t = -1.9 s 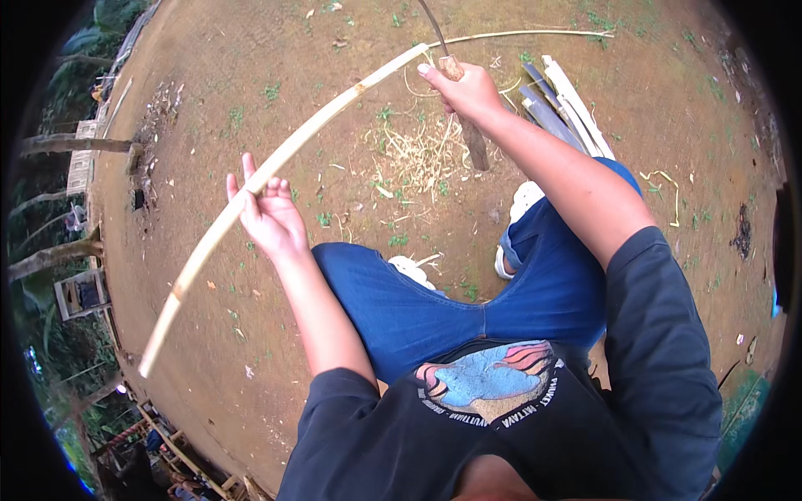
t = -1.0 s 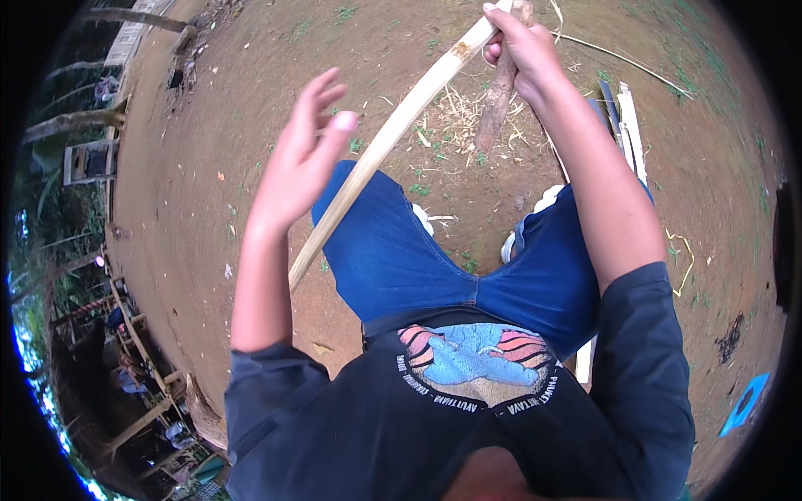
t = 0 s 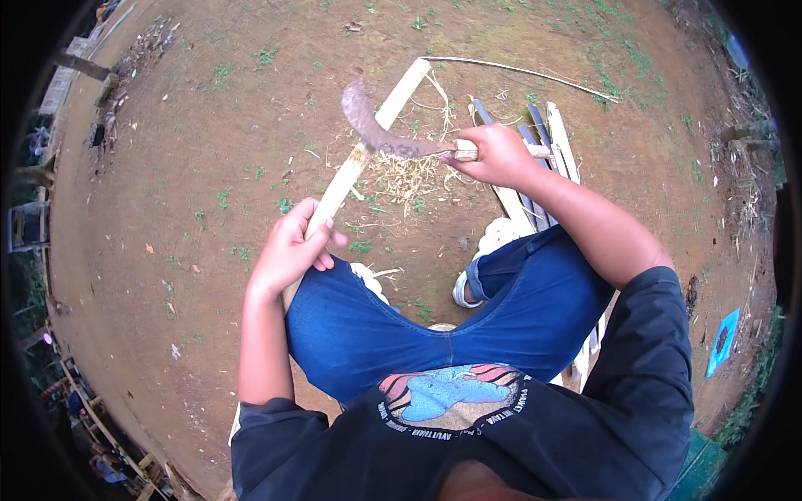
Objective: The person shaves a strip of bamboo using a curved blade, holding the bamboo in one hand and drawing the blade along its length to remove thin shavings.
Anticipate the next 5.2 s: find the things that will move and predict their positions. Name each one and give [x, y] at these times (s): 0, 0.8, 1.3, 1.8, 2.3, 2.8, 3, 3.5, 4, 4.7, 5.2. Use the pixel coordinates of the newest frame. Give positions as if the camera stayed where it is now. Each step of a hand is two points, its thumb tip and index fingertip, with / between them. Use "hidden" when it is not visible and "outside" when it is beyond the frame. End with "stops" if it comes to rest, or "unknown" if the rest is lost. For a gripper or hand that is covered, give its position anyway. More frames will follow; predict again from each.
long pale bamboo strip: [341, 185] [343, 178] [347, 177] [342, 174] [347, 173] [347, 173] [343, 169] [338, 174] [347, 177] [349, 179] [354, 183]
curved sickle with wooden handle: [403, 148] [413, 122] [439, 86] [394, 140] [446, 67] [411, 120] [419, 99] [446, 75] [421, 87] [397, 152] [401, 159]
left hand: [332, 218]/[332, 214] [331, 210]/[335, 222] [337, 209]/[337, 221] [330, 211]/[333, 224] [334, 212]/[337, 222] [330, 211]/[334, 222] [328, 209]/[333, 220] [328, 214]/[330, 225] [339, 215]/[337, 223] [345, 211]/[345, 216] [349, 213]/[348, 220]
right hand: [446, 160]/[469, 154] [464, 131]/[466, 127] [476, 107]/[481, 107] [448, 146]/[452, 141] [475, 106]/[480, 107] [459, 122]/[463, 120] [459, 121]/[463, 118] [479, 114]/[484, 111] [461, 115]/[468, 115] [443, 154]/[450, 146] [452, 145]/[460, 137]

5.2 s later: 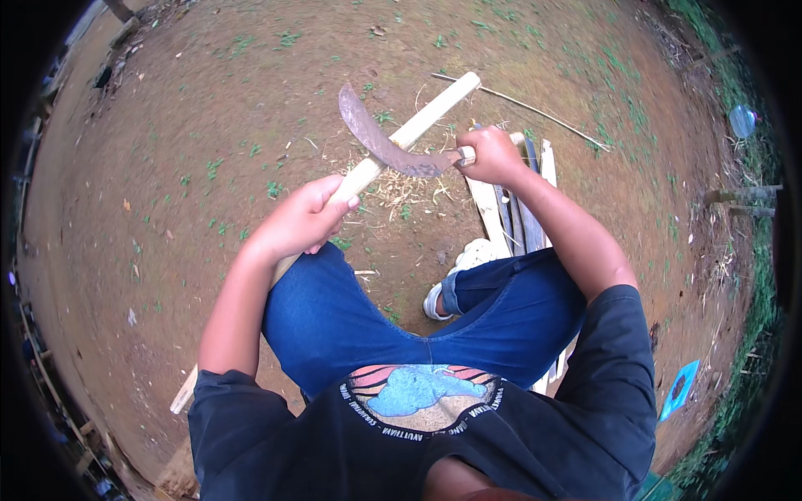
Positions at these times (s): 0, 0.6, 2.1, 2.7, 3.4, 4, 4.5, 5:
long pale bamboo strip: [366, 172] [366, 167] [345, 173] [353, 157] [349, 150] [349, 159] [349, 151] [360, 148]
curved sickle with wooden handle: [406, 163] [467, 98] [396, 166] [416, 127] [499, 125] [408, 138] [419, 107] [420, 109]
left hand: [356, 199]/[351, 206] [353, 200]/[346, 208] [348, 188]/[349, 198] [346, 186]/[346, 198] [339, 184]/[338, 198] [343, 181]/[339, 200] [337, 177]/[334, 195] [343, 180]/[341, 197]
right hand: [457, 159]/[465, 154] [485, 128]/[489, 128] [447, 160]/[453, 155] [468, 132]/[476, 128] [498, 137]/[503, 139] [453, 157]/[461, 151] [445, 143]/[465, 143] [442, 131]/[458, 133]

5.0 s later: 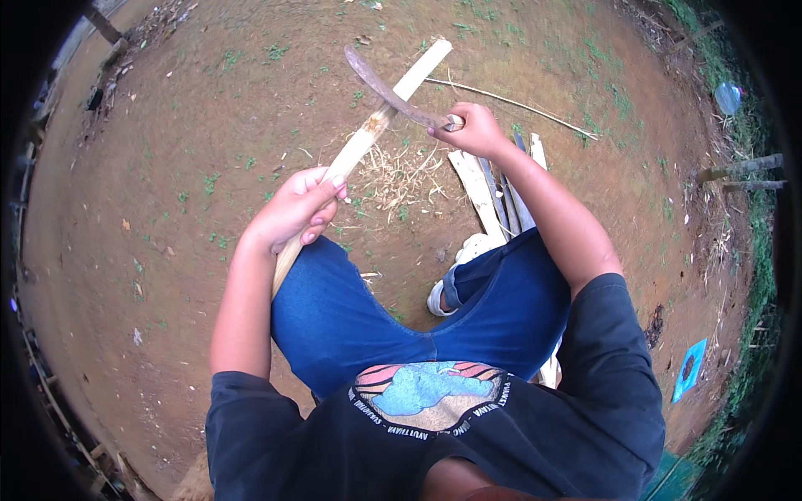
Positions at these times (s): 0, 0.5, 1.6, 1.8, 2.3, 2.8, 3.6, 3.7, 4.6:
long pale bamboo strip: [355, 149] [355, 158] [358, 158] [347, 158] [359, 167] [352, 159] [353, 160] stops
curved sickle with wooden handle: [409, 110] [391, 142] [499, 98] [536, 100] [391, 143] [416, 116] [484, 97] [412, 123] [414, 138]
left hand: [340, 180]/[340, 197] [348, 185]/[343, 202] [351, 190]/[344, 205] [335, 190]/[331, 207] [346, 195]/[338, 211] stops
right hand: [431, 130]/[447, 130] [427, 137]/[439, 137] [481, 108]/[483, 108] [524, 104]/[527, 109] [458, 115]/[461, 115] [462, 117]/[467, 119] [487, 105]/[491, 109] [457, 120]/[462, 119] [456, 126]/[456, 125]

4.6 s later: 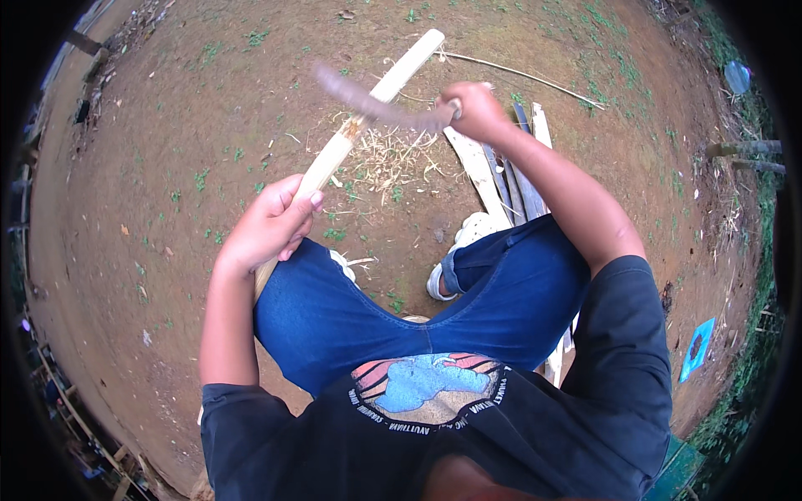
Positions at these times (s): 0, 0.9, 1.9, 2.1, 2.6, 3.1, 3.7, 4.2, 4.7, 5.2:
curved sickle with wooden handle: [401, 116] [398, 89] [362, 135] [400, 102] [383, 138] [460, 54] [423, 76] [405, 116] [501, 50] [463, 46]
right hand: [446, 101]/[447, 100] [436, 101]/[442, 101] [421, 113]/[426, 110] [440, 87]/[447, 87] [426, 111]/[434, 111] [485, 78]/[490, 76] [458, 82]/[461, 80] [442, 92]/[446, 91] [482, 71]/[493, 78] [485, 73]/[490, 70]

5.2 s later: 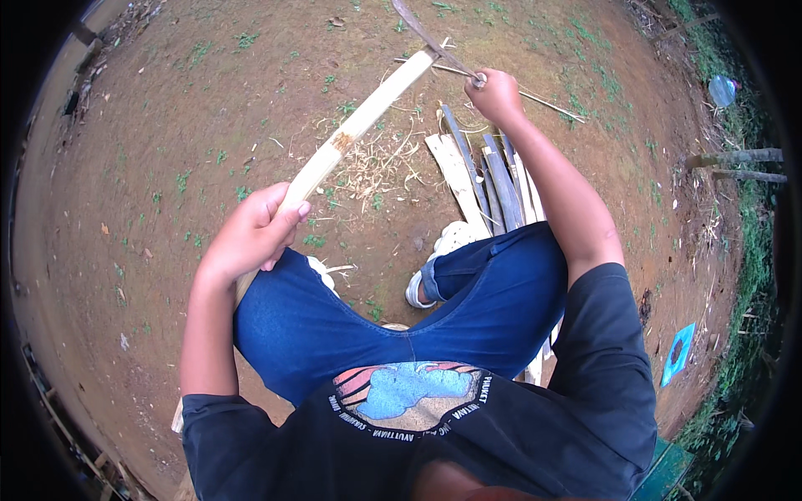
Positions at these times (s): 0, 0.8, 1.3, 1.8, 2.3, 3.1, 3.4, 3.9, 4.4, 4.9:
long pale bamboo strip: [322, 163] [314, 162] [311, 158] [310, 160] [301, 155] [303, 158] [308, 156] [301, 149] [309, 148] [305, 154]
curved sickle with wooden handle: [446, 55] [372, 115] [376, 105] [436, 58] [359, 109] [479, 82] [381, 83] [364, 88] [403, 58] [348, 107]
left hand: [305, 202]/[298, 217] [301, 199]/[297, 213] [299, 199]/[295, 210] [293, 204]/[290, 218] [292, 197]/[289, 211] [289, 196]/[287, 214] [291, 192]/[289, 211] stops
right hand: [466, 82]/[471, 80] [419, 122]/[424, 121] [421, 108]/[426, 109] [455, 87]/[460, 92] [420, 109]/[424, 107] [468, 81]/[472, 87] [424, 97]/[425, 99] [408, 104]/[414, 103] [438, 74]/[438, 75] [414, 94]/[416, 95]

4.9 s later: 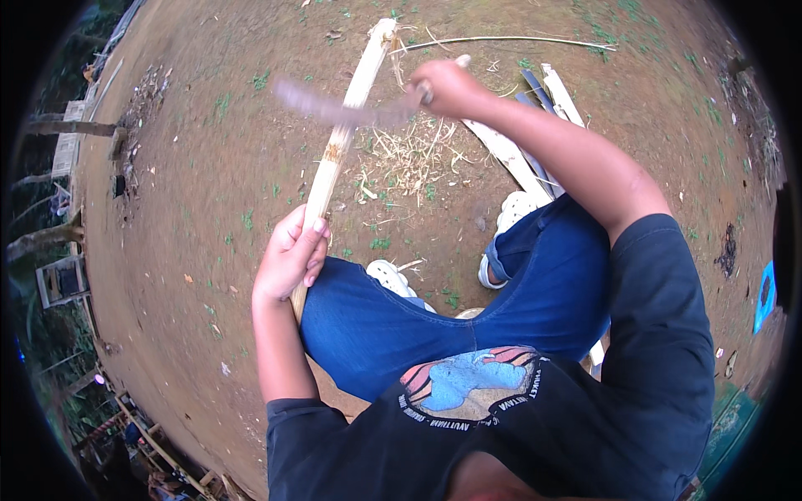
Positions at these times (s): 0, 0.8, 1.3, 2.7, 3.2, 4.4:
curved sickle with wooden handle: [363, 116] [384, 70] [358, 128] [360, 122] [400, 38] [402, 82]
right hand: [421, 83]/[425, 82] [433, 75]/[438, 78] [408, 96]/[412, 97] [413, 104]/[413, 97] [439, 52]/[447, 53] [438, 111]/[462, 104]

